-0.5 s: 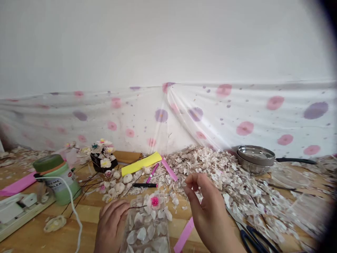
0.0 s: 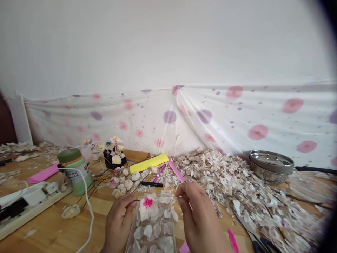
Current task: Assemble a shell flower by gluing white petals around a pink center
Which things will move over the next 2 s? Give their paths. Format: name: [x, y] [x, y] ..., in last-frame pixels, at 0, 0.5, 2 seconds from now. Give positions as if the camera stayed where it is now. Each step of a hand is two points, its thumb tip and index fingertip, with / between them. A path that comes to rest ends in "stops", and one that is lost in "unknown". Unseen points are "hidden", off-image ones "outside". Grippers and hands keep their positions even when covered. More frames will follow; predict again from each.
white shell flower with pink center on a twig: [148, 204] [148, 194] [124, 173]
left hand: [130, 202]/[135, 200] [133, 203]/[137, 199] [119, 193]/[120, 191]
right hand: [184, 197]/[177, 201] [159, 214]/[148, 197] [168, 210]/[168, 213]

